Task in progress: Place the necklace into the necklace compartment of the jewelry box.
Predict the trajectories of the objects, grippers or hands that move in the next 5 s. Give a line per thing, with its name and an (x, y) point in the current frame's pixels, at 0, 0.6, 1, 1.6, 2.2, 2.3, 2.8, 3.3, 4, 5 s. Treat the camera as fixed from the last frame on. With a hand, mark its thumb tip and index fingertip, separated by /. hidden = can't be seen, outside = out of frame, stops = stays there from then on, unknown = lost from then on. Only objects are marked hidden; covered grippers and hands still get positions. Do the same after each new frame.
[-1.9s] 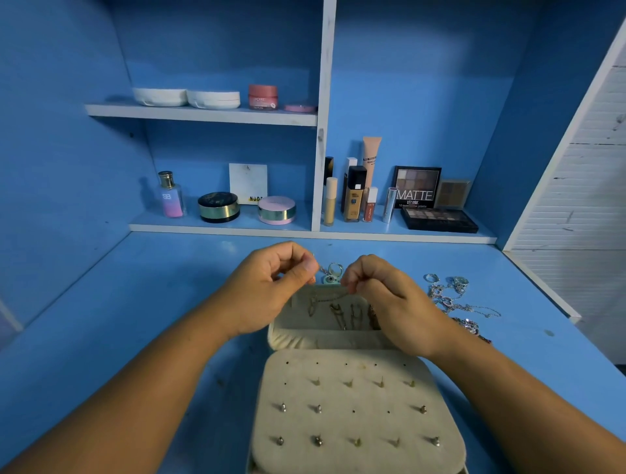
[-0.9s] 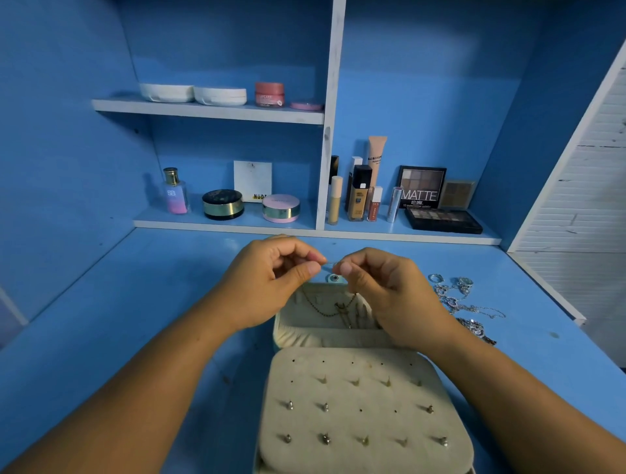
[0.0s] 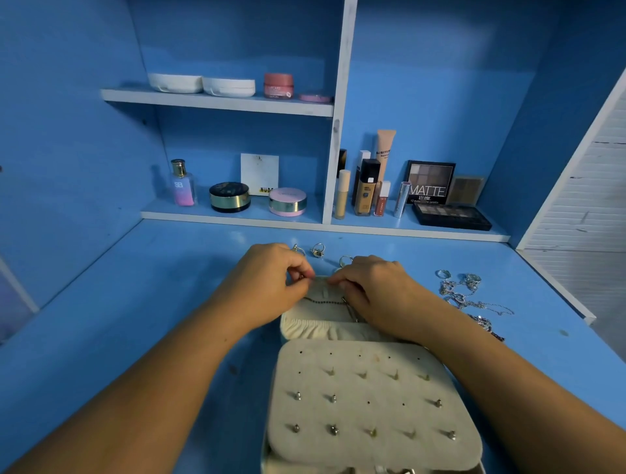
gold chain necklace: (325, 301) (331, 305) (325, 308) (337, 306) (338, 288) (339, 286) (340, 283) (340, 280) (337, 284) (337, 284)
left hand: (307, 280)/(316, 279) (316, 288)/(321, 290) (304, 269)/(316, 262) (298, 263)/(321, 257) (313, 246)/(331, 235) (313, 243)/(331, 234) (318, 245)/(334, 229) (328, 257)/(330, 231) stops
right hand: (340, 278)/(323, 275) (345, 279)/(326, 282) (352, 300)/(335, 292) (348, 301)/(342, 289) (352, 273)/(343, 258) (350, 270)/(342, 255) (335, 250)/(334, 245) (342, 244)/(354, 225) (339, 291)/(339, 272) (346, 327)/(335, 287)

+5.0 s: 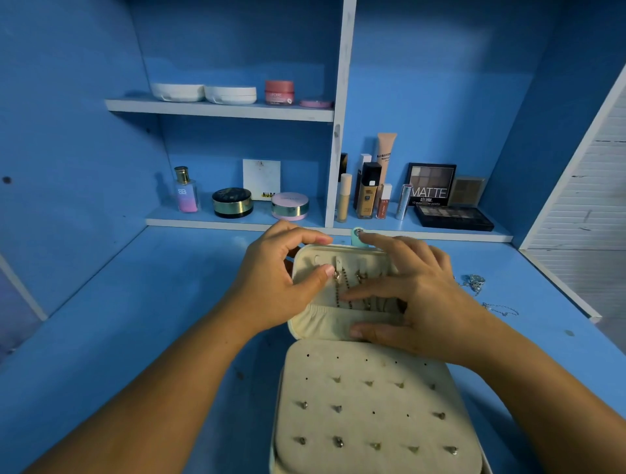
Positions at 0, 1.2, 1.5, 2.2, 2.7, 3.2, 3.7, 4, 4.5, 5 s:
gold chain necklace: (341, 288) (341, 305) stops
silver pendant necklace: hidden hidden hidden (449, 288) (445, 282) (442, 283) (438, 285) (444, 262) (373, 265) (368, 260)
left hand: (332, 266)/(332, 236) (348, 318)/(337, 274) (349, 318)/(337, 277) (344, 317)/(333, 274) (345, 316)/(334, 274) (344, 316)/(333, 275) (345, 316)/(335, 273) (345, 316)/(334, 274) (361, 283)/(360, 270) (344, 267)/(343, 273)
right hand: (351, 331)/(339, 290) (375, 332)/(360, 283) (418, 269)/(412, 256) (452, 289)/(461, 294) (439, 286)/(451, 286) (437, 286)/(439, 282) (432, 287)/(437, 282) (440, 246)/(432, 226) (382, 258)/(379, 244) (380, 254)/(383, 250)

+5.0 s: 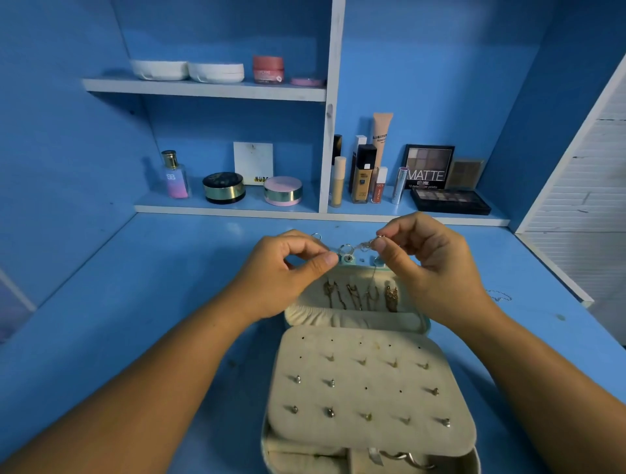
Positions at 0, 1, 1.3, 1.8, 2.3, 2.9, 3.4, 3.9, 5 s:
silver pendant necklace: (359, 248) (343, 252) (346, 240) (357, 261) (343, 258) (340, 241) (329, 255) (340, 251) (325, 266)
left hand: (336, 256)/(335, 262) (327, 231)/(349, 235) (329, 226)/(343, 230) (299, 227)/(306, 224) (309, 231)/(309, 227) (300, 213)/(300, 247) (310, 239)/(274, 232) (304, 234)/(298, 222) (313, 218)/(310, 197)
right hand: (372, 242)/(375, 238) (363, 272)/(351, 257) (345, 261)/(332, 262) (388, 221)/(378, 229) (396, 212)/(392, 221) (389, 221)/(382, 232) (390, 220)/(382, 231) (403, 217)/(395, 229) (324, 300)/(322, 285)

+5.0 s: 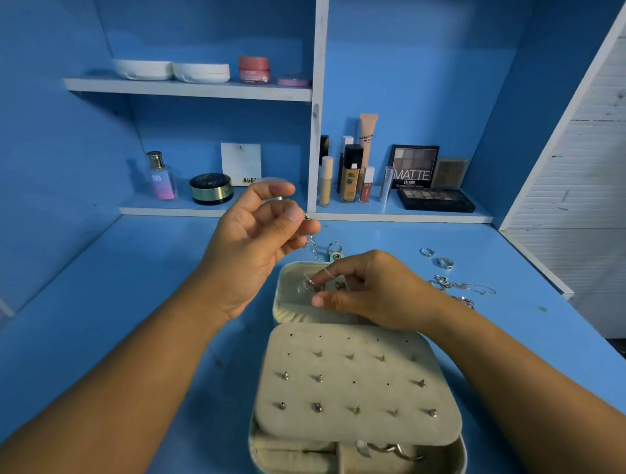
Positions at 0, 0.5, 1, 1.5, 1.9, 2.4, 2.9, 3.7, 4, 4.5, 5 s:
silver pendant necklace: (312, 262) (317, 262) (329, 250) (323, 244) (325, 239) (322, 241) (324, 244) (320, 235) (314, 227) (331, 246) (316, 256)
left hand: (298, 213)/(295, 193) (315, 220)/(299, 196) (334, 255)/(333, 261) (297, 222)/(298, 224) (302, 220)/(309, 218) (304, 222)/(310, 218) (300, 221)/(304, 221) (292, 210)/(297, 206) (276, 221)/(285, 230) (328, 251)/(341, 240) (319, 276)/(324, 273)
right hand: (312, 297)/(309, 282) (304, 289)/(303, 290) (337, 238)/(321, 243) (360, 239)/(359, 241) (327, 250)/(317, 260) (322, 254)/(310, 255) (332, 267)/(343, 265) (333, 263)/(333, 264) (353, 226)/(344, 237) (339, 238)/(327, 244) (327, 245)/(325, 249)

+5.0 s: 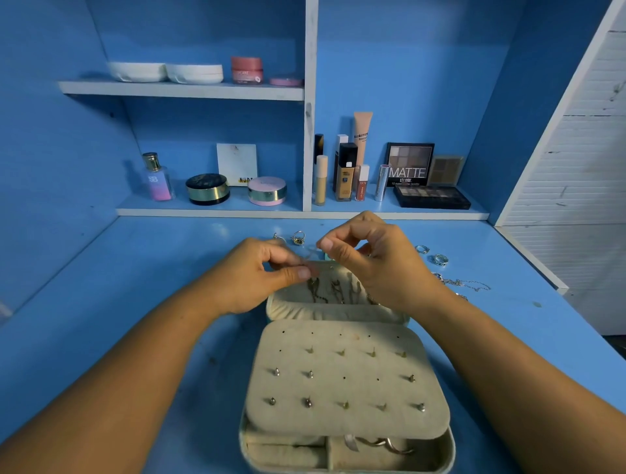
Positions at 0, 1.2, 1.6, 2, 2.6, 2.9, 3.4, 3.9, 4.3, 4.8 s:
silver pendant necklace: (309, 254) (296, 268) (289, 279) (285, 279) (288, 277) (287, 275) (287, 272) (287, 274) (287, 278) (286, 280)
left hand: (312, 273)/(318, 271) (286, 244)/(291, 241) (278, 245)/(291, 221) (285, 247)/(289, 226) (290, 243)/(288, 226) (291, 231)/(289, 226) (286, 231)/(288, 226) (284, 242)/(285, 227) (289, 246)/(287, 230) (301, 269)/(291, 231)
right hand: (319, 242)/(318, 246) (289, 232)/(286, 241) (291, 227)/(288, 221) (289, 230)/(299, 222) (301, 255)/(310, 244) (297, 238)/(310, 237) (299, 229)/(317, 234) (297, 251)/(316, 251) (294, 274)/(302, 265) (296, 271)/(307, 265)

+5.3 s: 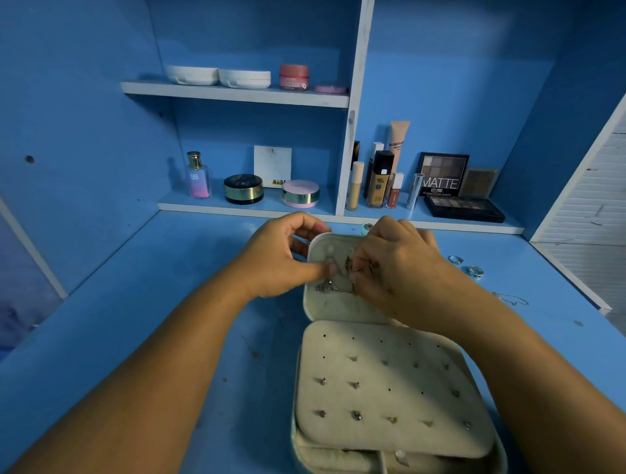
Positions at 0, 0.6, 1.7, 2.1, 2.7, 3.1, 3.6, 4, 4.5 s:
left hand: (337, 269)/(330, 234) (338, 270)/(334, 233) (332, 243)/(336, 224) (330, 245)/(336, 225) (332, 236)/(334, 226) (330, 235)/(334, 225) (326, 248)/(334, 230) (331, 243)/(331, 229) (324, 259)/(334, 226)
right hand: (349, 272)/(352, 263) (336, 259)/(337, 253) (333, 231)/(353, 235) (344, 241)/(357, 240) (336, 239)/(360, 243) (339, 236)/(360, 245) (340, 257)/(359, 257) (340, 242)/(344, 244) (340, 305)/(339, 290)

